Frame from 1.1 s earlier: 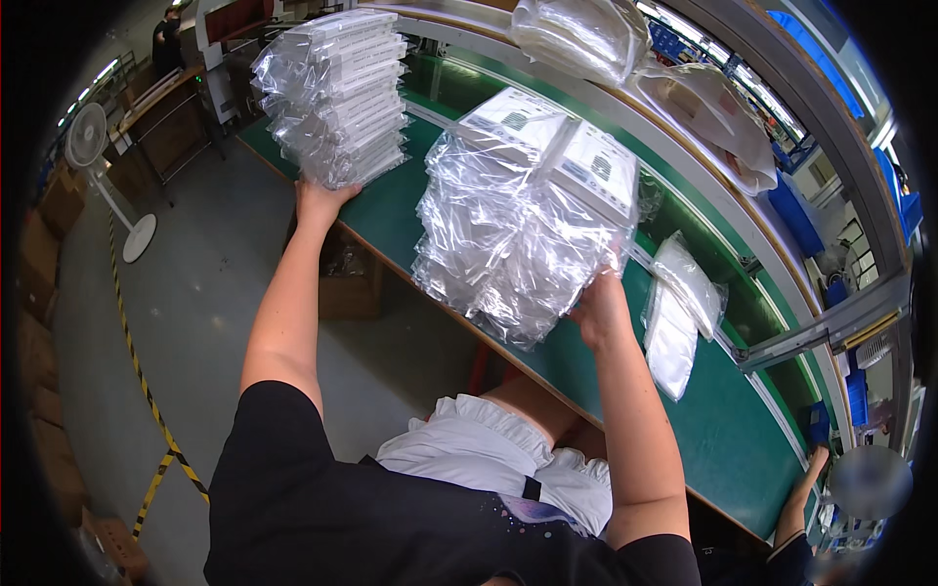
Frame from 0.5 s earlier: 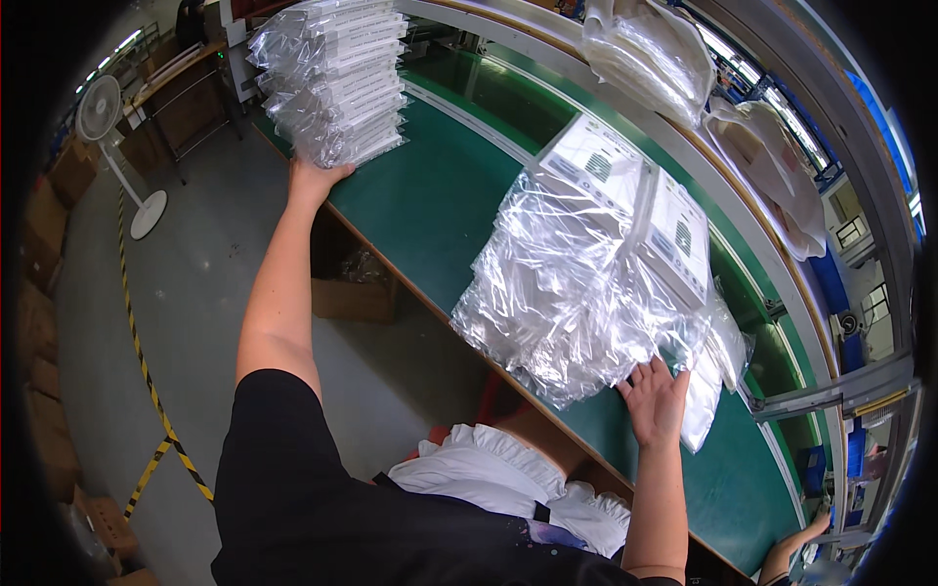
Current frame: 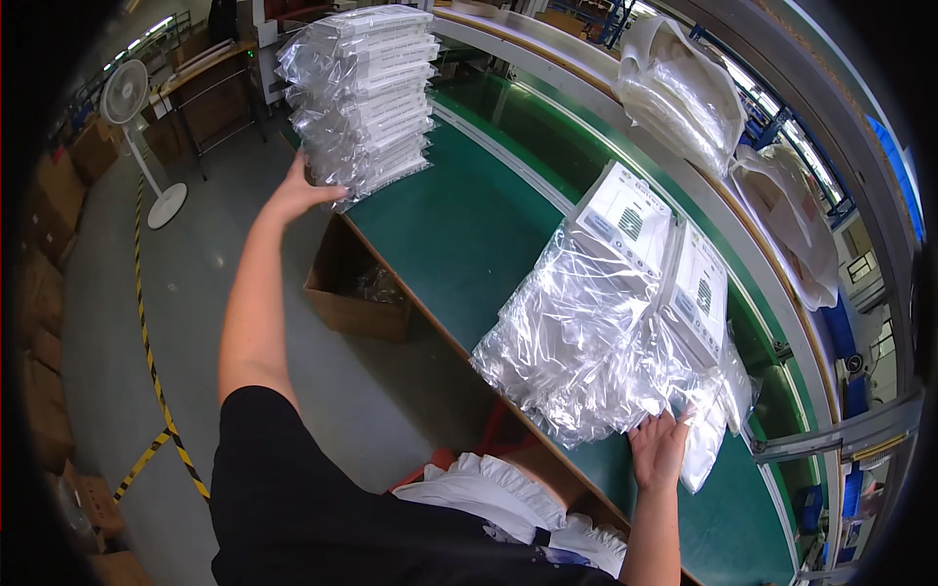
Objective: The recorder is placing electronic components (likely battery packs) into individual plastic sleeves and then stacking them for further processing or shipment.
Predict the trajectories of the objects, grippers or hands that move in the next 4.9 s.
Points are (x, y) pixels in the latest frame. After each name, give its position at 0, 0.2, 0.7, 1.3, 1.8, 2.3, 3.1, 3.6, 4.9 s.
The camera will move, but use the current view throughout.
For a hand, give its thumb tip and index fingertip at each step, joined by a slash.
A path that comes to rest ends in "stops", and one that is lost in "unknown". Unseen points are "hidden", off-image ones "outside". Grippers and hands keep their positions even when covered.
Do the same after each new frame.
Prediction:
left hand: (343, 189)/(310, 143) (352, 174)/(313, 137) (375, 172)/(333, 142) (372, 176)/(336, 145) (375, 148)/(353, 128) (371, 150)/(349, 124) (372, 36)/(287, 14) (368, 16)/(312, 14) (419, 31)/outside
right hand: (688, 407)/(661, 385) (689, 406)/(658, 387) (673, 410)/(658, 389) (671, 409)/(657, 388) stops

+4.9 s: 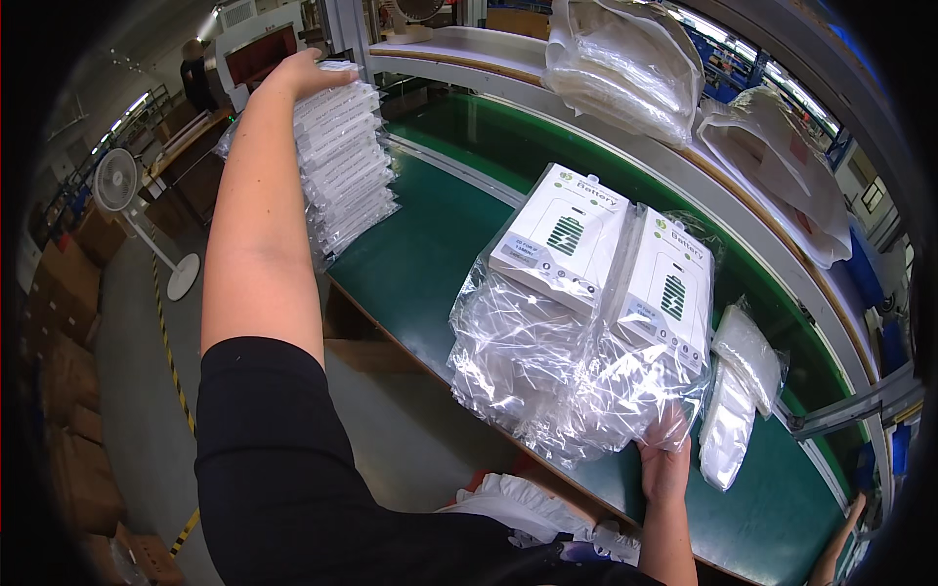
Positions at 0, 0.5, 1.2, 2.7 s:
tall stack of sleeved white boxes: (337, 164) (334, 164) (294, 151) (294, 151)
double stack of sleeved battery boxes: (589, 311) (589, 311) (589, 311) (415, 226)
left hand: (353, 82)/(317, 50) (331, 102)/(316, 57) (369, 132)/(389, 125) (338, 200)/(362, 211)
right hand: (677, 414)/(664, 393) (675, 415)/(664, 395) (716, 394)/(666, 370) (490, 221)/(485, 243)

